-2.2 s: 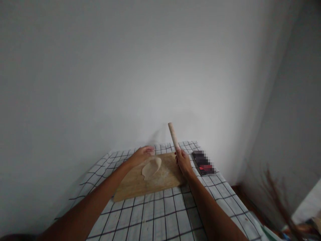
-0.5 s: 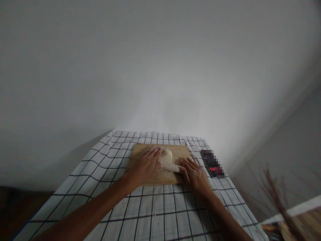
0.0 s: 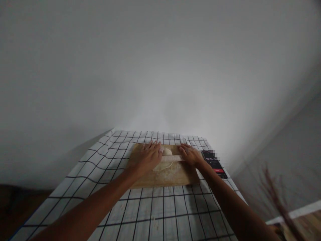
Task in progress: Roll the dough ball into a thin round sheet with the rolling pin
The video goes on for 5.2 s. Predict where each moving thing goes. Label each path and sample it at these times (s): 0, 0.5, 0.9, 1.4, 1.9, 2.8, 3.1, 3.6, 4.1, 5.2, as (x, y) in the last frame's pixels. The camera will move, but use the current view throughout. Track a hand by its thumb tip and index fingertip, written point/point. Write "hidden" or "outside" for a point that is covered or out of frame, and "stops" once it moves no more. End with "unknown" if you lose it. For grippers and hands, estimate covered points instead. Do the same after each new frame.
wooden rolling pin: (170, 159) (170, 169) (169, 157) (170, 161) (171, 169) (171, 161) (172, 168) (168, 157) (167, 154) (169, 153)
left hand: (161, 152)/(163, 145) (161, 165)/(164, 153) (160, 152)/(162, 149) (163, 155)/(164, 148) (162, 167)/(164, 156) (162, 154)/(165, 148) (165, 168)/(167, 157) (158, 156)/(159, 148) (155, 153)/(157, 150) (159, 150)/(159, 145)
right hand: (181, 149)/(179, 148) (184, 170)/(180, 162) (179, 146)/(179, 149) (182, 154)/(179, 151) (182, 170)/(180, 162) (182, 155)/(179, 153) (182, 170)/(181, 165) (178, 160)/(178, 155) (176, 142)/(173, 145) (177, 142)/(177, 145)

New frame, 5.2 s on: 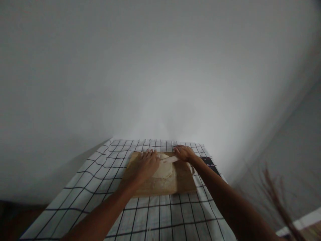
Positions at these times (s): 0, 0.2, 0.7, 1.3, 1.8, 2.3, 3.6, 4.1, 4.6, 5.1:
wooden rolling pin: (167, 161) (170, 163) (173, 173) (167, 160) (172, 171) (180, 157) (181, 147) (180, 148) (167, 169) (170, 166)
left hand: (157, 158)/(157, 153) (161, 159)/(161, 152) (162, 172)/(164, 161) (159, 157)/(159, 151) (163, 171)/(166, 160) (142, 164)/(146, 153) unknown
right hand: (175, 149)/(175, 152) (179, 155)/(176, 154) (184, 176)/(182, 166) (175, 149)/(175, 151) (184, 172)/(181, 165) (190, 167)/(187, 162) (184, 151)/(180, 152) (180, 155)/(179, 155) (171, 172)/(178, 174) (176, 164)/(182, 170)

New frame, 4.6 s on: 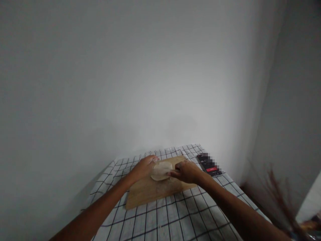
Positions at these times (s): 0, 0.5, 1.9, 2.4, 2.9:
wooden rolling pin: (166, 172) (170, 170) (170, 179) (169, 171) (168, 179)
left hand: (157, 159)/(160, 161) (162, 163)/(165, 159) (159, 173)/(161, 164) (159, 165)/(160, 160) (159, 175)/(160, 165)
right hand: (169, 172)/(178, 174) (174, 166)/(181, 170) (179, 174)/(176, 173) (175, 159)/(175, 161) (177, 177)/(174, 174)

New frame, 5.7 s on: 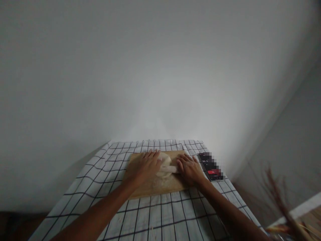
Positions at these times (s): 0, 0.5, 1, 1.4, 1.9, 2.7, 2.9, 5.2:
wooden rolling pin: (168, 169) (169, 172) (167, 164) (170, 173) (173, 167) (165, 175) (166, 180) (185, 142)
flattened pale dough: (163, 165) (165, 164) (163, 164) (165, 165) (163, 167) (163, 166) (163, 169) (119, 161)
right hand: (179, 162)/(176, 161) (181, 172)/(177, 165) (177, 151)/(176, 152) (182, 173)/(177, 168) (183, 164)/(179, 163) (179, 180)/(175, 169) (179, 185)/(176, 175) (185, 151)/(182, 154)

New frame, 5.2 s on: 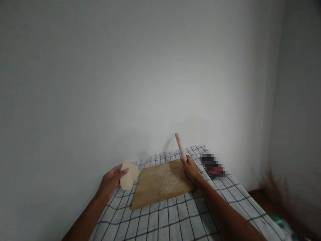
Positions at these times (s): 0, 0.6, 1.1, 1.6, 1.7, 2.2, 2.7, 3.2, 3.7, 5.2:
wooden rolling pin: (182, 149) (181, 150) (182, 150) (181, 151) (182, 151) (181, 150) (180, 150) (176, 150) (168, 171) (169, 171)
flattened pale dough: (129, 176) (167, 172) (170, 169) (139, 168) (148, 170) (167, 180) (158, 179) (161, 175) (161, 175) (166, 175)
left hand: (129, 168)/(128, 166) (167, 183)/(167, 173) (174, 171)/(175, 171) (144, 162)/(143, 161) (152, 162)/(153, 162) (168, 174)/(178, 174) (161, 173)/(168, 174) (151, 166)/(156, 162) (156, 164)/(159, 165) (159, 171)/(161, 167)
right hand: (182, 158)/(182, 161) (182, 157)/(182, 161) (181, 157)/(183, 162) (181, 157)/(183, 162) (181, 157)/(183, 162) (181, 157)/(183, 162) (181, 157)/(183, 162) (179, 159)/(182, 164) (176, 166)/(181, 176) (176, 159)/(177, 163)

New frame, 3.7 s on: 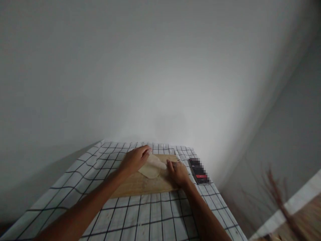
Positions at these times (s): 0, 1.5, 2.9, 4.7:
left hand: (149, 153)/(151, 155) (146, 161)/(149, 157) (147, 163)/(152, 157) unknown
right hand: (168, 161)/(168, 172) (167, 154)/(165, 157) (167, 172)/(169, 170) unknown

